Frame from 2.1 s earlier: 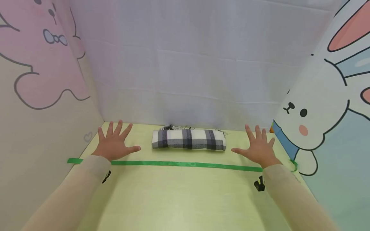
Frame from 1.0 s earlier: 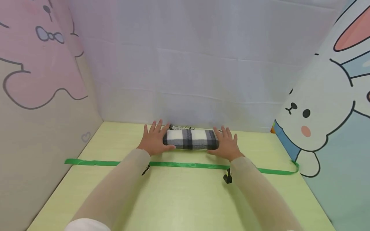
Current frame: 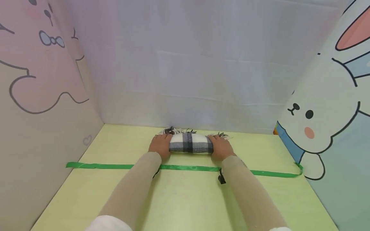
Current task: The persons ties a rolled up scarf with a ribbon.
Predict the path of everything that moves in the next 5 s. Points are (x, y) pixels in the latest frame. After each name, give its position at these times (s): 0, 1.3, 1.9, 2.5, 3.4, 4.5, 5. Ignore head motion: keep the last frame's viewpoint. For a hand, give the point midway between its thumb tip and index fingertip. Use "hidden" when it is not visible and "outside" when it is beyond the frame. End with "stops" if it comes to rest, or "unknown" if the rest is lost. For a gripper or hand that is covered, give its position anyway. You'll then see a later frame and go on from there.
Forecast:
rolled plaid scarf: (190, 143) (189, 139) (190, 132) (192, 132) (189, 145) (190, 151) (188, 161)
left hand: (169, 142) (164, 137) (164, 128) (167, 124) (176, 120) (188, 117) (187, 131)
right hand: (210, 145) (213, 141) (217, 136) (219, 143) (197, 168) (181, 183) (176, 194)

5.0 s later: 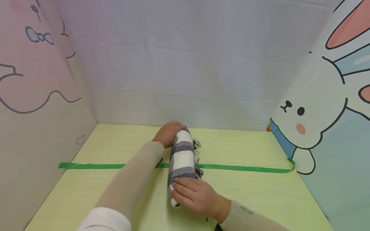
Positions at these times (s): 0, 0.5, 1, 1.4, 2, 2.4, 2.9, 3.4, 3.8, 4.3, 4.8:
rolled plaid scarf: (183, 161) (182, 164) (184, 162) (186, 163) (184, 168) (183, 173) (182, 173) (183, 169) stops
left hand: (182, 132) (182, 136) (179, 136) (184, 137) (191, 146) (189, 150) (182, 149) (161, 154) (158, 162) (163, 167) (163, 163)
right hand: (172, 195) (170, 194) (174, 192) (177, 191) (179, 190) (178, 197) (185, 188) (204, 167) (210, 162) stops

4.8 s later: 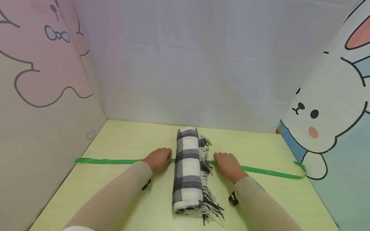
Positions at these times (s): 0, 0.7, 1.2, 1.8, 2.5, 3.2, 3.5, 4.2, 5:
left hand: (169, 159) (155, 157) (145, 155) (157, 162) (159, 147) (151, 143) (145, 146) (148, 141) (175, 141)
right hand: (217, 162) (228, 159) (228, 163) (218, 165) (219, 152) (234, 147) (241, 148) (235, 142) (208, 140)

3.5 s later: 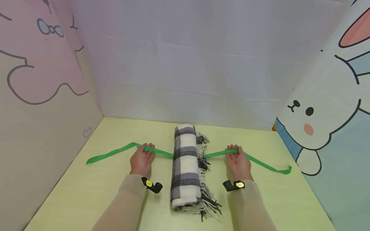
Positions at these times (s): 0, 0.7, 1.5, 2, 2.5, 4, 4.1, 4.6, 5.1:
green ribbon: (168, 155) (168, 155) (170, 156) (189, 142) (188, 149) stops
left hand: (143, 144) (145, 139) (172, 139) (189, 143) (191, 145) (181, 136) (178, 136) (170, 139) (167, 137)
right hand: (238, 145) (233, 139) (206, 138) (193, 140) (189, 139) (206, 138) (208, 139) (207, 142) (208, 137)

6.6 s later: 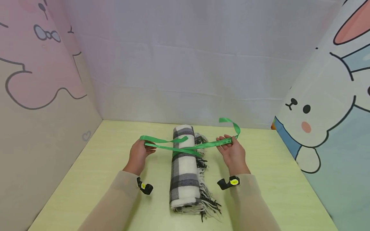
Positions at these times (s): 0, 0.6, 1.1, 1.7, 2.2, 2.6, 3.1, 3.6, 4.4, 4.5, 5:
left hand: (148, 140) (137, 141) (134, 142) (131, 146) (127, 147) (125, 147) (120, 151) (117, 153) (118, 152) (117, 152) (106, 151)
right hand: (229, 135) (234, 137) (234, 137) (231, 137) (237, 137) (240, 143) (242, 149) (246, 150) (248, 149) (249, 149) (257, 147)

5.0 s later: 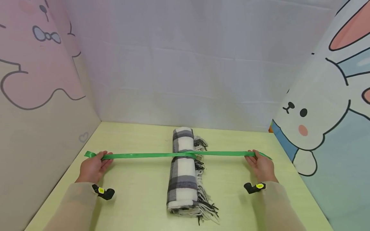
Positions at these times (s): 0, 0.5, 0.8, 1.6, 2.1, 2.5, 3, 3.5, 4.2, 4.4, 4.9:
left hand: (105, 152) (105, 155) (102, 155) (94, 149) (126, 145) (150, 157) (165, 167) (167, 159) (163, 152) (164, 150) (164, 145)
right hand: (254, 150) (250, 156) (251, 157) (254, 155) (226, 153) (212, 161) (202, 162) (203, 153) (205, 146) (208, 144) (207, 138)

